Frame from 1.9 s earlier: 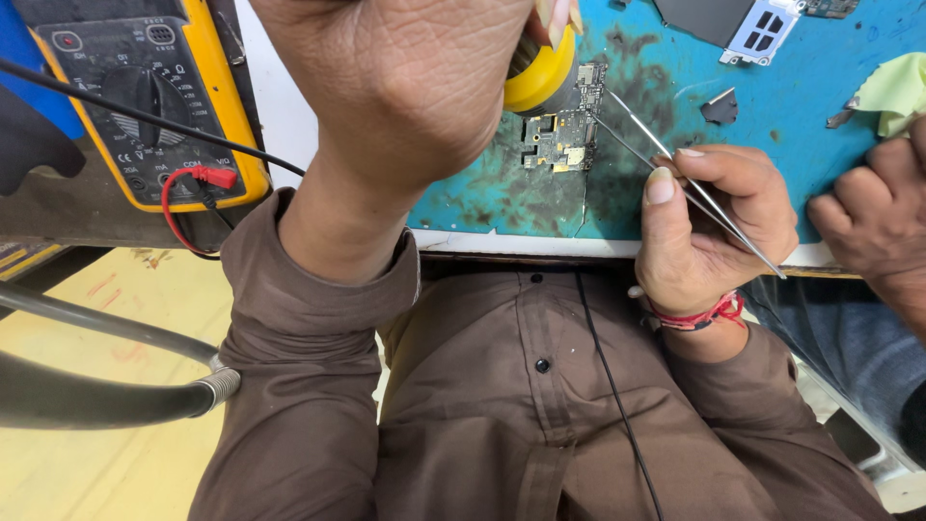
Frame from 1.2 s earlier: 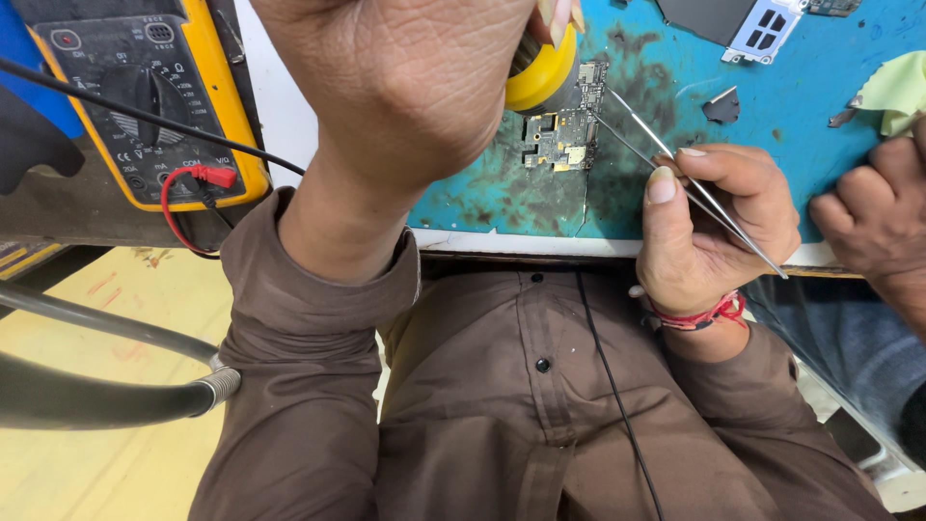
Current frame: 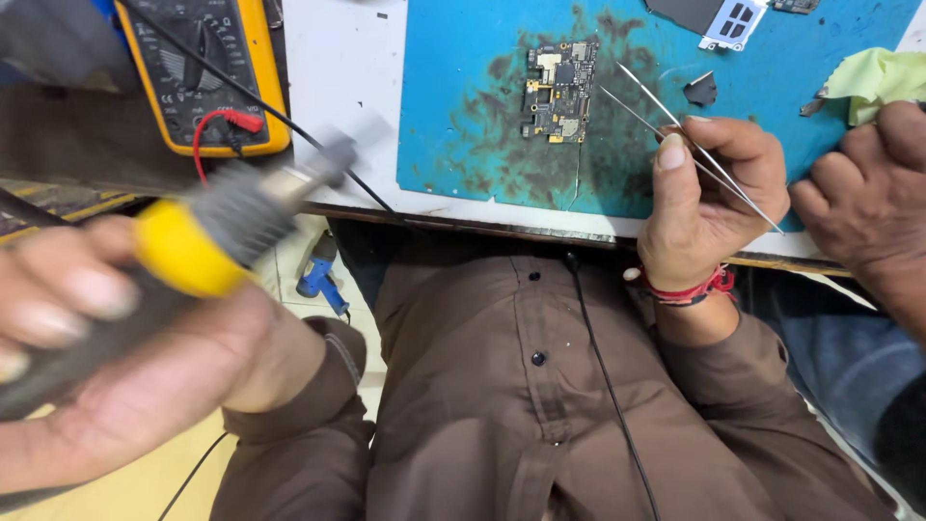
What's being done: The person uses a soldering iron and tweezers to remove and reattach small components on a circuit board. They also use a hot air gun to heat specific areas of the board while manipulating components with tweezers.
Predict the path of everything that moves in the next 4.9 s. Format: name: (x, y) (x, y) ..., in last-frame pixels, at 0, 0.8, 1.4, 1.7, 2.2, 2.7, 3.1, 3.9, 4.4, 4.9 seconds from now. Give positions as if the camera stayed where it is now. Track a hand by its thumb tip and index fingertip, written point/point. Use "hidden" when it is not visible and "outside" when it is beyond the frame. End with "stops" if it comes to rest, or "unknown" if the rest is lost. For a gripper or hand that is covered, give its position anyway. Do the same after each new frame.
yellow and black hot air gun: (188, 249) (5, 78) outside stops
metal tweezers: (692, 151) (691, 145) (677, 143) (673, 141) (665, 145) (668, 146) (665, 146) stops
left hand: (32, 457)/outside outside (200, 230)/(289, 176) (535, 160)/(515, 140) (559, 145)/(535, 127) (560, 147)/(535, 135) stops
right hand: (675, 139)/(697, 135) (671, 132)/(692, 129) (642, 134)/(664, 113) (635, 124)/(651, 108) (626, 129)/(644, 113) (624, 127)/(640, 112) (622, 128)/(638, 113) (627, 130)/(642, 115) (623, 134)/(637, 117) (619, 132)/(632, 114)

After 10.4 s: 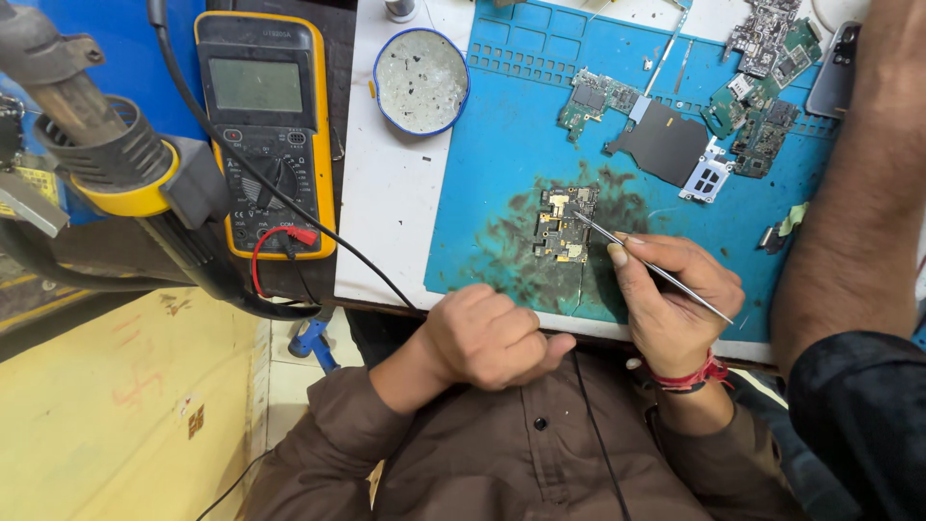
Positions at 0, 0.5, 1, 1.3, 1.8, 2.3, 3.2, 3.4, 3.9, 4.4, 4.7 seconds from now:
metal tweezers: (653, 268) (651, 267) (653, 262) (654, 263) (654, 263) (689, 257) (668, 278) stops
right hand: (621, 251)/(630, 240) (620, 250)/(629, 239) (621, 247)/(630, 236) (622, 246)/(630, 237) (623, 249)/(632, 238) (662, 241)/(677, 233) (634, 256)/(641, 255) stops

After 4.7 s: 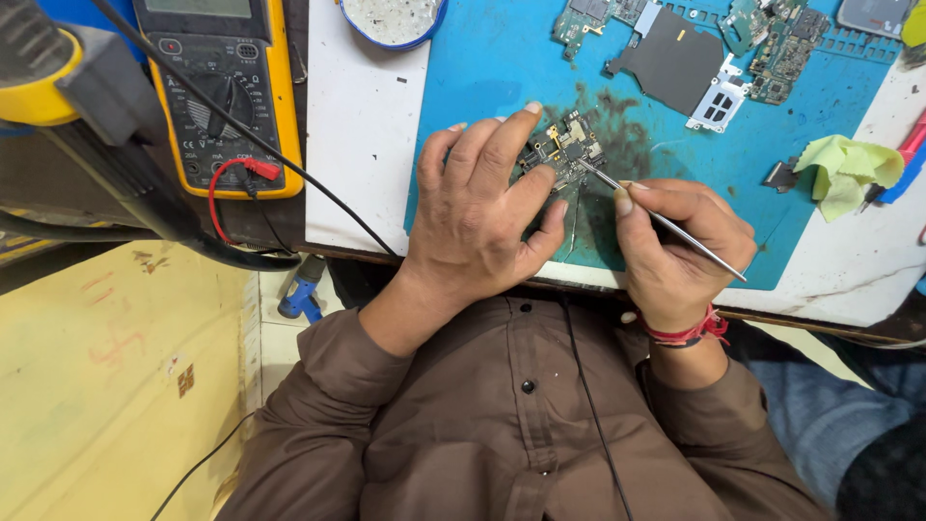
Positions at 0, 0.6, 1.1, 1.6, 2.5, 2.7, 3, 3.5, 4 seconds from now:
metal tweezers: (663, 220) (664, 221) (664, 221) (672, 220) (687, 213) (742, 256) (895, 326) (611, 90) (584, 144)
small dark circuit board with gold patches: (560, 151) (560, 152) (560, 152) (560, 151) (566, 156) (593, 181) (805, 188) (826, 248) (826, 248)
green circuit board with long thin arm: (593, 13) (593, 13) (593, 13) (593, 13) (593, 13) (593, 13) (593, 13) (577, 19) (521, 130)
black flat pad with metal bracket: (674, 62) (674, 62) (674, 62) (674, 62) (674, 62) (674, 62) (674, 62) (681, 83) (687, 104)
left hand: (557, 201)/(542, 179) (560, 202)/(540, 179) (559, 201)/(540, 175) (557, 199)/(540, 174) (556, 202)/(543, 172) (592, 209)/(582, 169) (758, 254)/(797, 198) (484, 288)/(472, 283) (484, 213)/(452, 174)
right hand: (628, 196)/(634, 195) (628, 196)/(635, 196) (627, 196)/(634, 195) (636, 192)/(642, 194) (659, 191)/(671, 191) (730, 244)/(760, 236) (874, 334)/(897, 298) (580, 71)/(604, 6) (535, 157)/(560, 125)

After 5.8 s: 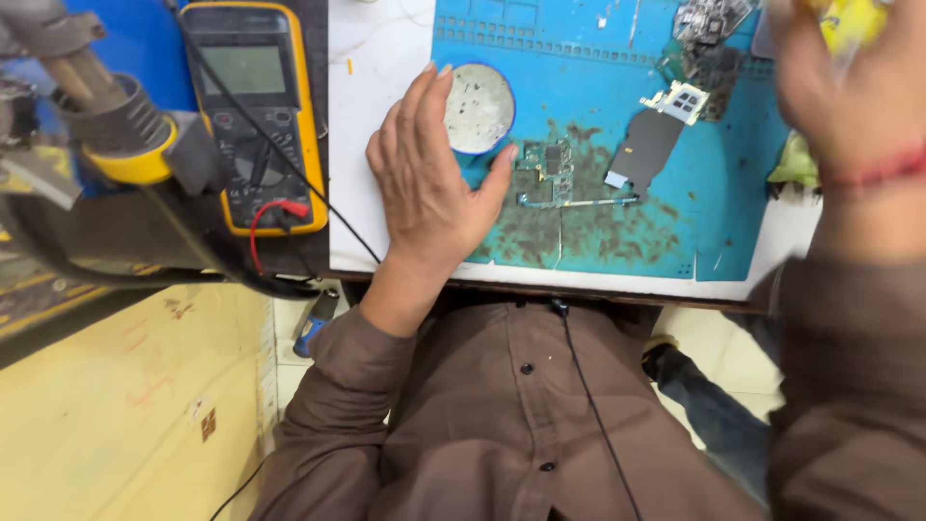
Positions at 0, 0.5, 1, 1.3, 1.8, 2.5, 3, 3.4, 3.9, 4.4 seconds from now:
metal tweezers: hidden (820, 283) (765, 345) (623, 236) (593, 217) (615, 205) (675, 217) (657, 215) (668, 191) (645, 216)
round blue tin of flux paste: (475, 109) (473, 110) (485, 121) (494, 171) (494, 166) (489, 162) (448, 103) stops
yellow plastic bottle: (851, 23) (852, 236) (830, 245) hidden hidden hidden hidden hidden hidden hidden
left hand: (508, 152)/(442, 73) (502, 154)/(430, 82) (513, 161)/(443, 84) (521, 203)/(463, 132) (521, 200)/(463, 133) (516, 192)/(448, 121) (552, 210)/(534, 135) (549, 209)/(548, 129) (552, 211)/(537, 137) (531, 208)/(540, 156)
right hand: (821, 61)/(865, 0) (800, 238)/(838, 227) (772, 377)/(786, 313) (609, 242)/(625, 211) (562, 204)/(575, 189) (590, 198)/(605, 181) (672, 220)/(674, 201) (649, 217)/(657, 193) (658, 194)/(668, 169) (633, 215)/(643, 202)

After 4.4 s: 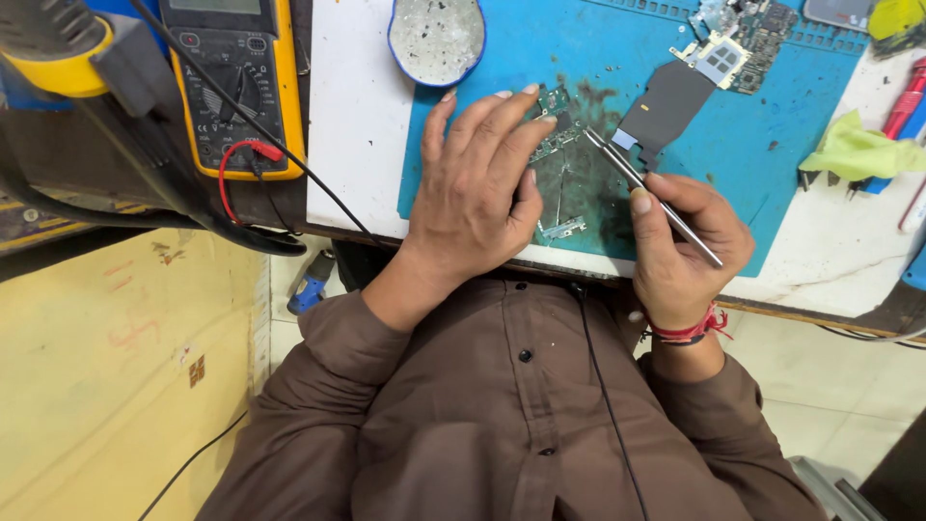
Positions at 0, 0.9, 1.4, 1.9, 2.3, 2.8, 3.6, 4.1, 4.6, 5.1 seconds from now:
metal tweezers: (654, 197) (641, 199) (645, 200) (679, 200) (633, 192) (660, 214) (608, 237) (603, 236) (612, 239) (388, 306)
green circuit board with long thin arm: (556, 126) (553, 121) (557, 120) (548, 125) (548, 130) (560, 146) (555, 140) (555, 139) (535, 128) (535, 128)
left hand: (530, 178)/(544, 118) (536, 175)/(550, 131) (528, 172)/(552, 130) (513, 169)/(510, 110) (513, 135)/(528, 81) (552, 177)/(546, 106) (534, 180)/(535, 150) (534, 176)/(536, 150) (552, 200)/(579, 162) (420, 261)/(408, 244)
right hand: (642, 195)/(654, 182) (628, 192)/(637, 189) (633, 195)/(640, 190) (669, 197)/(679, 193) (651, 201)/(653, 178) (658, 209)/(669, 202) (595, 228)/(608, 226) (590, 231)/(600, 227) (592, 234)/(612, 230) (440, 146)/(425, 88)

